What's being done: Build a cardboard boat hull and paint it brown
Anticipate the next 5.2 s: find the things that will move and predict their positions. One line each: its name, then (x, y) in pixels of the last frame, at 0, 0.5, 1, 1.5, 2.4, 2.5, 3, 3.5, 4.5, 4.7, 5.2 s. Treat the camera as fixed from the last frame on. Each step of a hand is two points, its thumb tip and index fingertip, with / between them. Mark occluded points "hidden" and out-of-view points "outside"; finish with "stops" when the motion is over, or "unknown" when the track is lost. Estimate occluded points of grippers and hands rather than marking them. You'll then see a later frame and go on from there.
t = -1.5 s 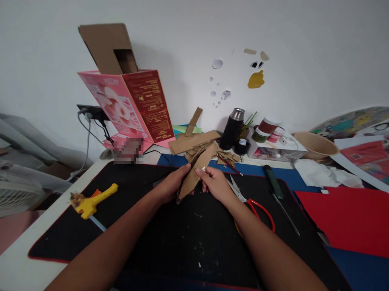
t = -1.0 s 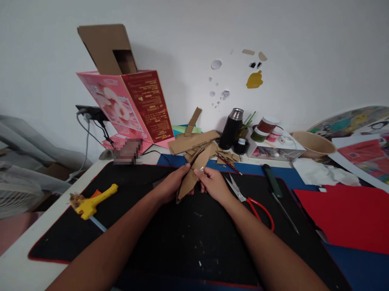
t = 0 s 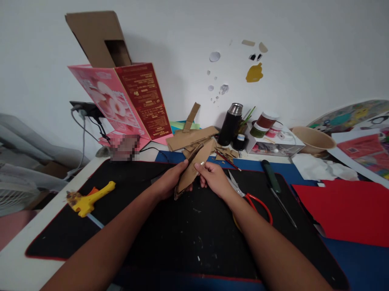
left hand: (189, 159)/(195, 175) (191, 159)/(195, 177) (191, 160)/(192, 170) (188, 157)/(192, 172) (188, 158)/(192, 173) (188, 158)/(191, 171) (188, 158)/(192, 167) (186, 156)/(192, 172) (193, 164)/(193, 162) (193, 166)/(193, 159) (194, 165)/(194, 159)

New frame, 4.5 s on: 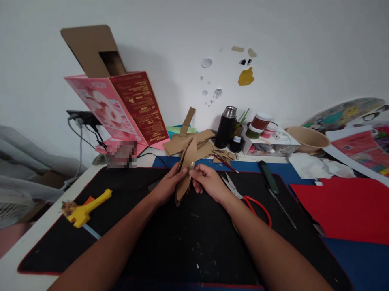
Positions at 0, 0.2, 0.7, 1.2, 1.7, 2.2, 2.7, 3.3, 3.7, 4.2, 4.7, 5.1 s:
flat leaf-shaped cardboard piece: (187, 169) (187, 169) (187, 168) (195, 168) (196, 168) (194, 169) (198, 165) (202, 161) (201, 158) (203, 157) (192, 158) (179, 161)
cardboard boat hull: (181, 167) (181, 167) (181, 166) (186, 168) (183, 160) (180, 173) (183, 177) (187, 182) stops
left hand: (189, 168)/(190, 166) (189, 170)/(190, 163) (191, 169)/(191, 163) (194, 172)/(195, 165) (187, 165)/(188, 164) (186, 170)/(189, 166) (195, 174)/(194, 166) (188, 167)/(188, 164) (177, 159)/(178, 157) (174, 156)/(178, 165) (170, 154)/(172, 159) (173, 155)/(174, 155)
right hand: (188, 170)/(193, 176) (187, 171)/(193, 177) (189, 169)/(194, 175) (200, 159)/(204, 165) (204, 156)/(208, 164) (204, 157)/(209, 165) (210, 154)/(214, 162) (217, 150)/(219, 161) (216, 151)/(221, 163) (219, 151)/(223, 161) (209, 154)/(212, 167) (196, 162)/(199, 177)

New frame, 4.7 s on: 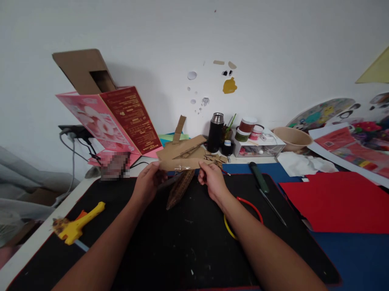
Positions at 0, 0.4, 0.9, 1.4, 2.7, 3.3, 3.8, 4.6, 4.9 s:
flat leaf-shaped cardboard piece: (184, 164) (171, 168) (162, 169) (159, 170) (158, 171) (158, 171) (158, 170) (149, 165) (148, 165)
red and yellow scissors: (235, 201) (235, 201) (235, 201) (235, 201) (232, 203) (233, 203) (236, 199) (188, 170) (195, 172)
left hand: (161, 163)/(164, 167) (164, 163)/(166, 162) (164, 164)/(166, 163) (161, 165)/(163, 165) (162, 167)/(165, 165) (162, 166)/(165, 165) (161, 165)/(165, 165) (150, 162)/(151, 161) (148, 160)/(151, 163)
right hand: (199, 160)/(203, 172) (186, 168)/(190, 182) (189, 167)/(187, 174) (180, 175)/(182, 182) (238, 221)/(235, 205) (237, 219)/(236, 204) (233, 201)/(235, 201) (191, 166)/(180, 170) (195, 168)/(184, 171)

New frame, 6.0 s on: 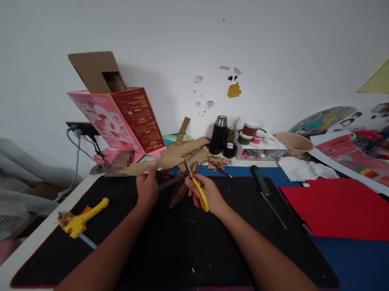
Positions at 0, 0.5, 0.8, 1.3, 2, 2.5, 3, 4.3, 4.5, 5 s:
flat leaf-shaped cardboard piece: (153, 166) (155, 165) (155, 166) (156, 167) (157, 168) (156, 166) (156, 165) (159, 142) (155, 143) (162, 141)
left hand: (156, 161)/(162, 165) (158, 161)/(162, 165) (159, 162)/(163, 166) (160, 162)/(164, 167) (164, 163)/(168, 170) (161, 162)/(164, 168) (155, 160)/(156, 164) (152, 132)/(157, 137) (151, 133)/(156, 139) (156, 132)/(162, 135)
right hand: (184, 180)/(185, 182) (186, 178)/(186, 182) (186, 178)/(186, 182) (186, 177)/(188, 183) (184, 179)/(189, 183) (184, 181)/(189, 184) (192, 174)/(187, 176) (182, 178)/(182, 183) (182, 178)/(183, 183) (182, 185)/(182, 187)

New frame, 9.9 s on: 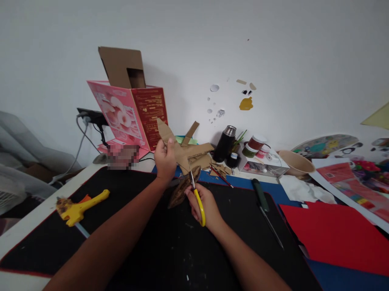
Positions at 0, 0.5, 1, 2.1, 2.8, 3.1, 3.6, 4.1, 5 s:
flat leaf-shaped cardboard piece: (173, 145) (174, 146) (171, 147) (180, 140) (183, 138) (185, 139) stops
red and yellow scissors: (195, 188) (200, 186) (199, 188) (194, 196) stops
left hand: (172, 138)/(174, 142) (172, 137)/(176, 141) (167, 134)/(169, 140) (181, 131)/(182, 133) (186, 133)/(186, 134) (187, 134)/(189, 138) (188, 135)/(189, 139) (189, 136)/(190, 139) (191, 136)/(191, 139)
right hand: (182, 188)/(187, 192) (194, 183)/(188, 188) (201, 190)/(184, 184) (184, 195)/(180, 195) (182, 198)/(179, 196) stops

